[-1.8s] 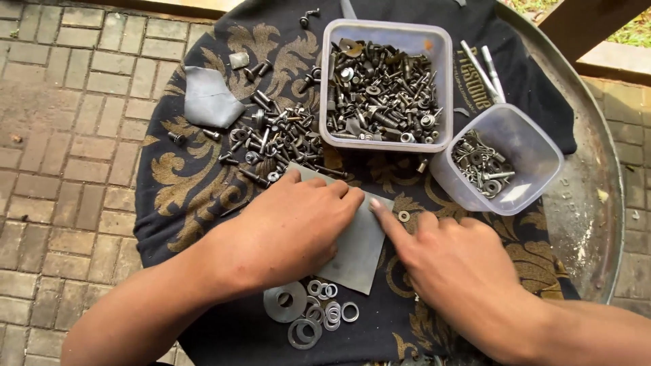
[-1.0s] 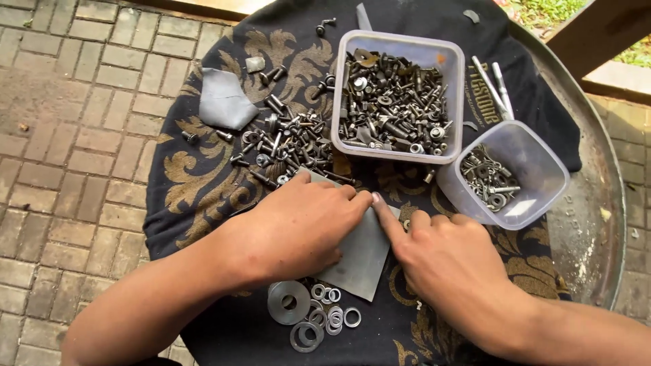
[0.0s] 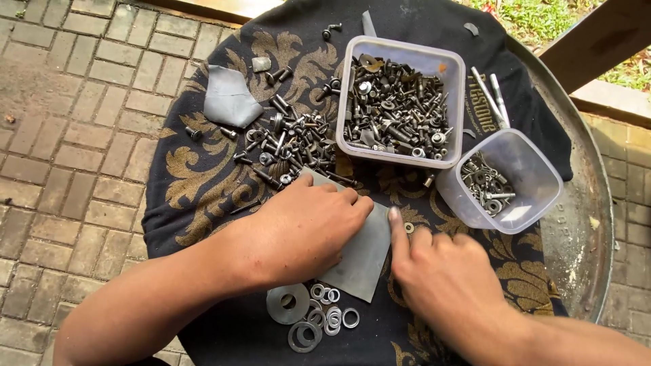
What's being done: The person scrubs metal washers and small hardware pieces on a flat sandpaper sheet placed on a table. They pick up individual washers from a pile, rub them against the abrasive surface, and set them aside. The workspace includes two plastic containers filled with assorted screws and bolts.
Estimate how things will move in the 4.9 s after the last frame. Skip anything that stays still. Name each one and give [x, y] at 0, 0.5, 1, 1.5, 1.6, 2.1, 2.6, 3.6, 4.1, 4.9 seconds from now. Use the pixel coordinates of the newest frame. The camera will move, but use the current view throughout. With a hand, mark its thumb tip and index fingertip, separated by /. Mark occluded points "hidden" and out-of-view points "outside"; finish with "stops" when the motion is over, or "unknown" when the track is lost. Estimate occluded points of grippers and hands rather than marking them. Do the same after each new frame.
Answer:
small flat silver washer: hidden hidden hidden hidden hidden hidden [368, 273] [370, 272] [373, 280] [361, 332]
left hand: [336, 239]/[353, 218] [336, 234]/[350, 219] [332, 241]/[348, 221] [331, 250]/[350, 220] [335, 249]/[350, 221] [337, 234]/[354, 217] [337, 257]/[351, 226] [332, 255]/[348, 225] [334, 253]/[348, 224] [334, 246]/[346, 225]
right hand: [416, 260]/[394, 209] [413, 288]/[388, 232] [415, 284]/[392, 228] [414, 284]/[385, 231] [410, 272]/[387, 226] [405, 276]/[382, 232] [397, 278]/[379, 262] [377, 294]/[398, 280] [387, 295]/[401, 290] [414, 262]/[402, 245]

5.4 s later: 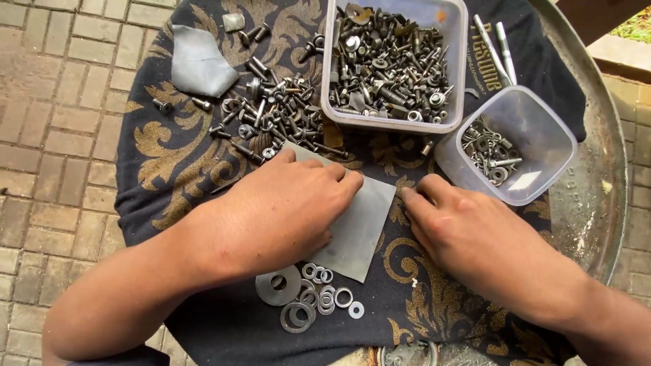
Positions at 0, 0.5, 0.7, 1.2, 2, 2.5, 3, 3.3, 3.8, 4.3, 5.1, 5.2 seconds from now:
small tarnished brass-colored washer: [406, 191] [380, 218] [378, 218] [371, 211] [362, 223] hidden hidden hidden hidden hidden hidden hidden
left hand: [319, 226]/[338, 201] [323, 228]/[337, 201] [321, 230]/[337, 202] [323, 239]/[340, 202] [324, 237]/[338, 202] [325, 233]/[337, 202] [322, 226]/[339, 202] [323, 228]/[337, 200] [322, 230]/[339, 198] [326, 228]/[341, 198] [326, 216]/[341, 197] [325, 218]/[344, 195]
right hand: [409, 223]/[403, 197] [387, 222]/[382, 217] [382, 217]/[379, 220] [372, 218]/[374, 212] [381, 263]/[384, 255] [408, 232]/[380, 191] [397, 267]/[373, 221] [385, 267]/[371, 230] [408, 254]/[377, 204] [397, 273]/[373, 230] [391, 237]/[368, 193] [392, 234]/[369, 187]

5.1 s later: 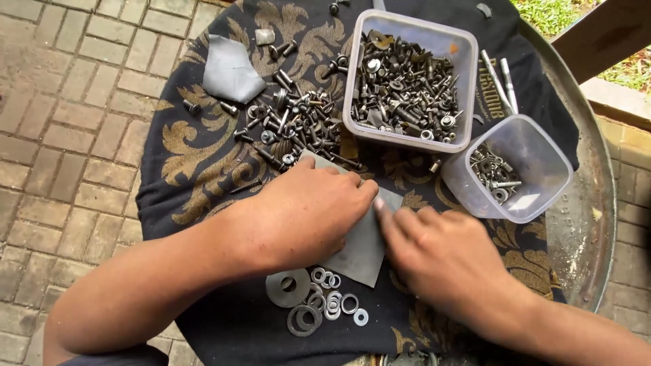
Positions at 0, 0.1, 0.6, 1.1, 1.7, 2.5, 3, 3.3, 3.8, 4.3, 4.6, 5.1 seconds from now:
left hand: [341, 222]/[357, 204] [340, 223]/[360, 203] [338, 222]/[358, 203] [335, 231]/[352, 204] [341, 234]/[356, 203] [337, 239]/[355, 205] [335, 237]/[355, 206] [338, 239]/[357, 203] [340, 237]/[357, 201] [337, 238]/[356, 201] stops
right hand: [401, 246]/[382, 202] [402, 243]/[383, 197] [401, 259]/[378, 220] [391, 292]/[361, 244] [396, 290]/[363, 235] [392, 276]/[370, 228] [405, 246]/[389, 195] [404, 245]/[389, 196] [400, 285]/[375, 235] [415, 246]/[396, 196] [404, 239]/[398, 192] [414, 272]/[393, 220]

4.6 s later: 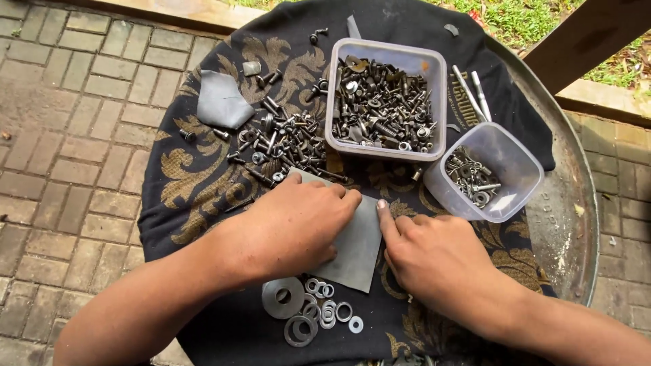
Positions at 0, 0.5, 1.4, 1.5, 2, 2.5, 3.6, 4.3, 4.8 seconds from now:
left hand: [328, 249]/[342, 214] [328, 251]/[343, 215] [328, 246]/[342, 212] [329, 245]/[342, 214] [329, 244]/[342, 213] [329, 241]/[341, 213] [353, 207]/[386, 215] [384, 202]/[392, 215] [377, 209]/[397, 214]
right hand: [393, 245]/[384, 200] [404, 277]/[380, 228] [402, 262]/[387, 212] [400, 291]/[375, 242] [399, 253]/[383, 209] [396, 296]/[370, 247] [396, 258]/[397, 253] [395, 259]/[403, 261] [393, 262]/[402, 259]

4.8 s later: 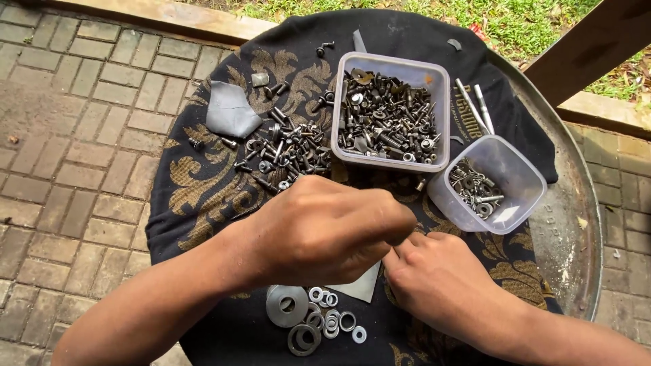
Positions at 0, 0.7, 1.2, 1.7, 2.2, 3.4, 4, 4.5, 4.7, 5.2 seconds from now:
left hand: [382, 222]/[401, 228] [346, 198]/[350, 155] [352, 187]/[345, 147] [340, 187]/[332, 138] [372, 207]/[376, 192] [345, 261]/[356, 224] [344, 261]/[354, 226] [342, 259]/[353, 225] [340, 265]/[356, 224] [341, 268]/[353, 213]
right hand: [395, 273]/[404, 270] [395, 264]/[377, 222] [394, 265]/[376, 223] [391, 269]/[376, 223] [393, 269]/[378, 228] [385, 315]/[364, 271] [384, 311]/[365, 273] [404, 283]/[374, 232] [400, 279]/[373, 232] [395, 286]/[374, 236]

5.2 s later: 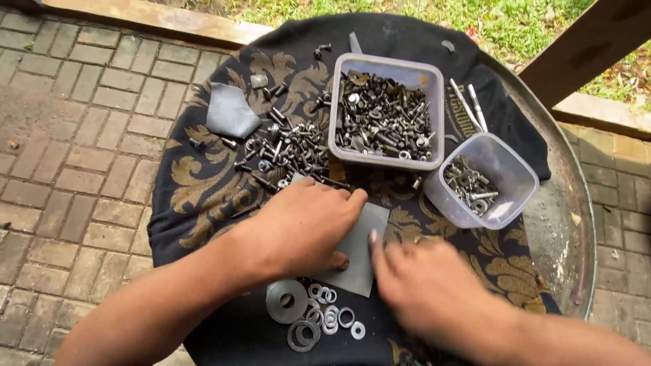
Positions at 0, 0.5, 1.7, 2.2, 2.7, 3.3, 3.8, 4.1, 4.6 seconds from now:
left hand: [341, 265]/[352, 210] [342, 266]/[349, 214] [342, 267]/[360, 200] [341, 270]/[370, 178] [344, 269]/[375, 178] [343, 268]/[369, 184] [342, 267]/[371, 187] [343, 269]/[374, 182] [343, 268]/[377, 183]
right hand: [394, 282]/[373, 233] [400, 257]/[377, 211] [402, 241]/[368, 208] [420, 245]/[373, 212] [409, 243]/[360, 203] [427, 243]/[375, 208] [410, 238]/[361, 199] [405, 243]/[366, 204] [422, 242]/[374, 211]

